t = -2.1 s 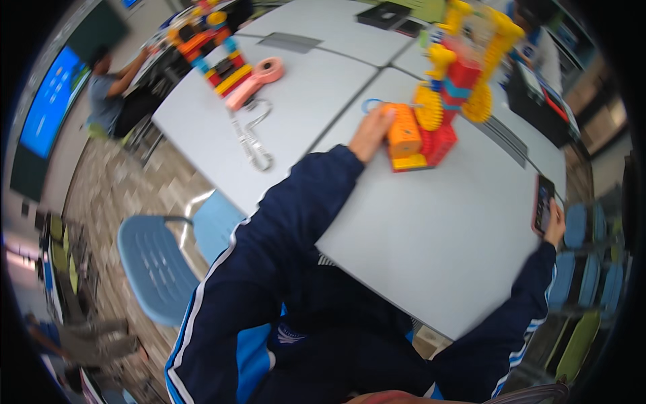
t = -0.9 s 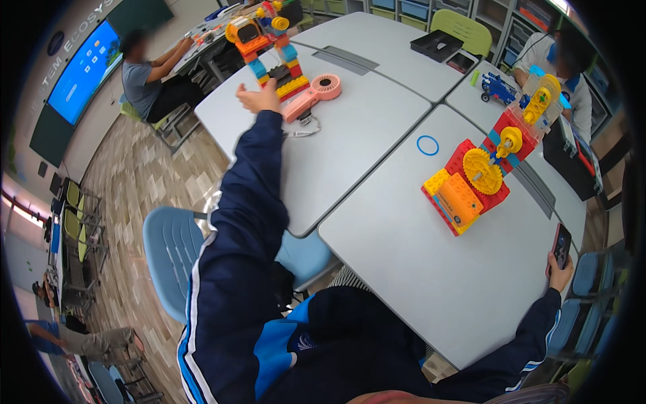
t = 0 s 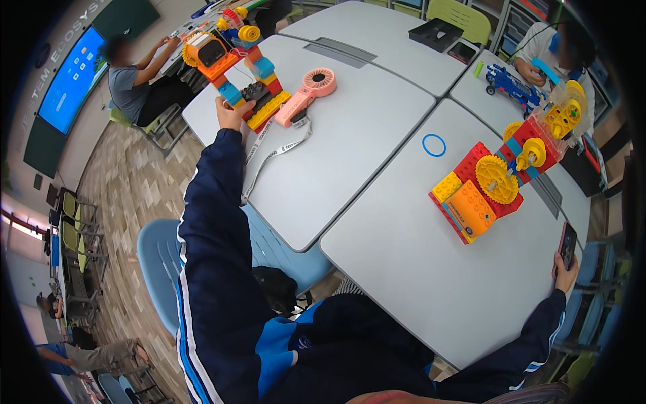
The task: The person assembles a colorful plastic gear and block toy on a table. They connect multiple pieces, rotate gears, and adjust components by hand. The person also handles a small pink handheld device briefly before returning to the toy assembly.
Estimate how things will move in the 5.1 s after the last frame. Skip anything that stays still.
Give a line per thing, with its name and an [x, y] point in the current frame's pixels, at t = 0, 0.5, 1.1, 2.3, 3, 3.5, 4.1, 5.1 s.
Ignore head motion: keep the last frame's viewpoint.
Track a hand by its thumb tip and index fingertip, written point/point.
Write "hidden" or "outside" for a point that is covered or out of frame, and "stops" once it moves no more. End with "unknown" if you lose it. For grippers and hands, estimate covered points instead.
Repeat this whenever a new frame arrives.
block toy with orange motor, red gear and yellow pulleys: [235, 71] [232, 103] [283, 121] [493, 325] [487, 327] [490, 328] [492, 332] [496, 354]
smartphone in pink case: [567, 246] [569, 246] [567, 243] [567, 287] stops
pink handheld fan with lanyard: [308, 95] [311, 97] [328, 122] stops
left hand: [254, 101]/[233, 95] [252, 141]/[234, 122] [293, 174]/[285, 139] [397, 324]/[412, 258] [523, 300]/[522, 283] [532, 307]/[523, 293] [530, 300]/[517, 283] [477, 389]/[467, 384]
right hand: [559, 255]/[574, 254] [561, 255]/[575, 253] [559, 252]/[575, 252] [571, 311]/[581, 305] [575, 299]/[580, 299] [579, 296]/[582, 298] [577, 301]/[580, 300] [571, 297]/[571, 289]

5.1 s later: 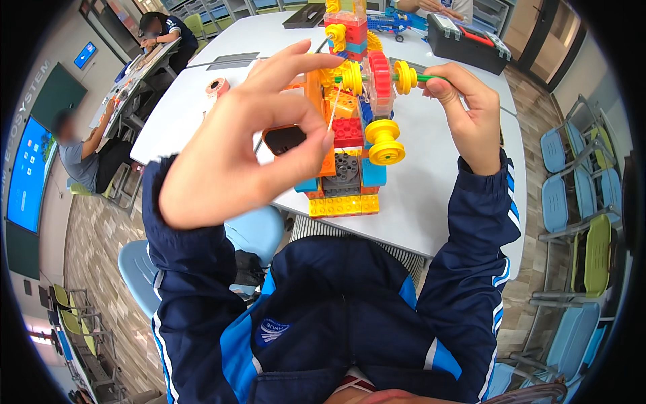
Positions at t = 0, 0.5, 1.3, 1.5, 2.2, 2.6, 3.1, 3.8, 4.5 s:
block toy with orange motor, red gear and yellow pulleys: [345, 136] [344, 137] [359, 140] [355, 140] [345, 134] [349, 132] [339, 139] [352, 138] [359, 130]
left hand: [315, 147]/[305, 150] [298, 207]/[300, 206] [333, 147]/[338, 135] [323, 152]/[327, 139] [330, 104]/[331, 92] [339, 119]/[337, 108] [337, 107]/[336, 96] [325, 75]/[324, 58] [307, 84]/[312, 69]
right hand: [428, 81]/[428, 79] [425, 79]/[426, 80] [423, 81]/[424, 76] [427, 76]/[432, 65] [437, 81]/[428, 66] [391, 81]/[389, 60] [382, 76]/[378, 64] [386, 56]/[379, 53] [393, 89]/[380, 69]

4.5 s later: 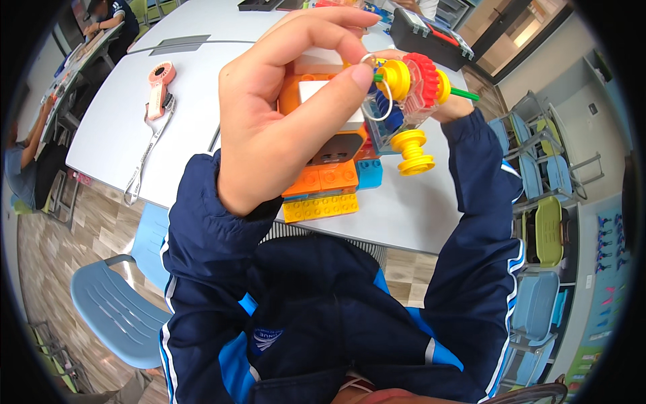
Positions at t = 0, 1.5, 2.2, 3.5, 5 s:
block toy with orange motor, red gear and yellow pulleys: [363, 131] [347, 129] [336, 127] [314, 125] [336, 126]
left hand: [353, 77]/[358, 59] [331, 115]/[324, 91] [326, 207]/[335, 199] [243, 167]/[242, 162] [257, 164]/[255, 164]
right hand: [386, 87]/[371, 63] [371, 37]/[338, 60] [365, 54]/[336, 54] [385, 56]/[352, 51] [412, 60]/[377, 52]

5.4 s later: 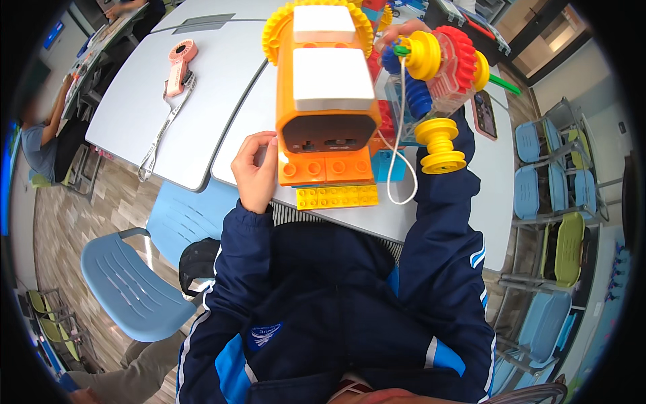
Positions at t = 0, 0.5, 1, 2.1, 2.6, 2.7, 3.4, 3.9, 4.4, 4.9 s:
block toy with orange motor, red gear and yellow pulleys: [358, 106] [348, 108] [344, 107] [336, 112] [343, 109] [335, 109] [338, 110] [337, 110] [341, 110] [344, 113]
right hand: [437, 37]/[400, 22] [449, 23]/[385, 24] [433, 21]/[371, 21] [437, 51]/[411, 31] [438, 47]/[403, 27] [425, 43]/[390, 26] [409, 36]/[380, 22] [425, 44]/[399, 31] [514, 82]/[489, 106] [494, 81]/[485, 86]

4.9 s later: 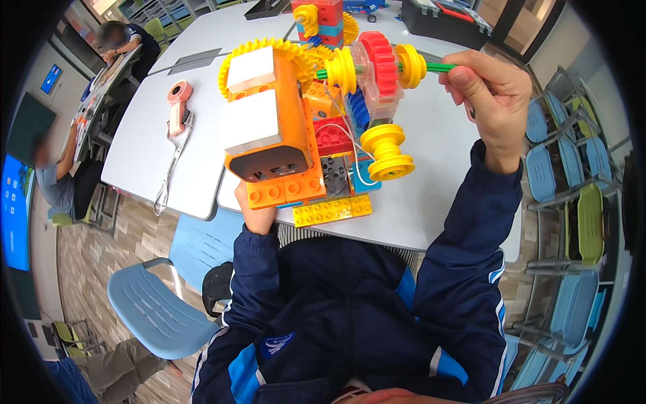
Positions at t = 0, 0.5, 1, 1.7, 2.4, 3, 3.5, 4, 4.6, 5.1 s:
block toy with orange motor, red gear and yellow pulleys: [321, 131] [308, 133] [296, 137] [298, 133] [293, 131] [275, 140] [277, 138] [273, 134] [279, 137] [276, 140]
left hand: [271, 179]/[269, 174] [275, 180]/[269, 168] [270, 180]/[264, 167] stops
right hand: [447, 66]/[442, 74] [457, 73]/[431, 62] [463, 83]/[449, 115] [467, 115]/[485, 117] [459, 92]/[442, 80] [369, 56]/[335, 69] [361, 78]/[323, 48] [370, 66]/[333, 46] [376, 61]/[337, 40] [359, 102]/[330, 42]

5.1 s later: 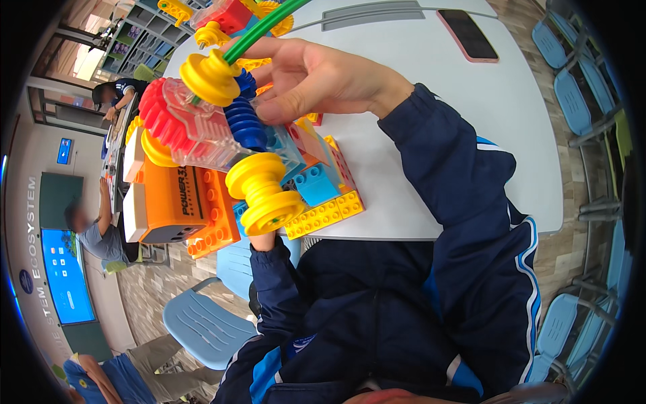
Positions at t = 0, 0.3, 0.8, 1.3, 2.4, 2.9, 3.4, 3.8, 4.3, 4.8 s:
block toy with orange motor, red gear and yellow pulleys: [237, 167] [235, 166] [236, 163] [249, 155] [269, 144] [284, 138] [311, 123] [315, 120] [311, 123] [303, 124]
left hand: [269, 192]/[256, 179] [265, 190]/[252, 178] [263, 190]/[249, 180] [270, 191]/[257, 181] [272, 194]/[268, 188] stops
right hand: [258, 117]/[209, 67] [259, 117]/[214, 62] [262, 124]/[209, 64] [276, 48]/[240, 64] [296, 51]/[264, 44] [315, 30]/[268, 28] [345, 10]/[299, 22] [348, 18]/[322, 20] [334, 39]/[305, 19] [327, 46]/[306, 5]

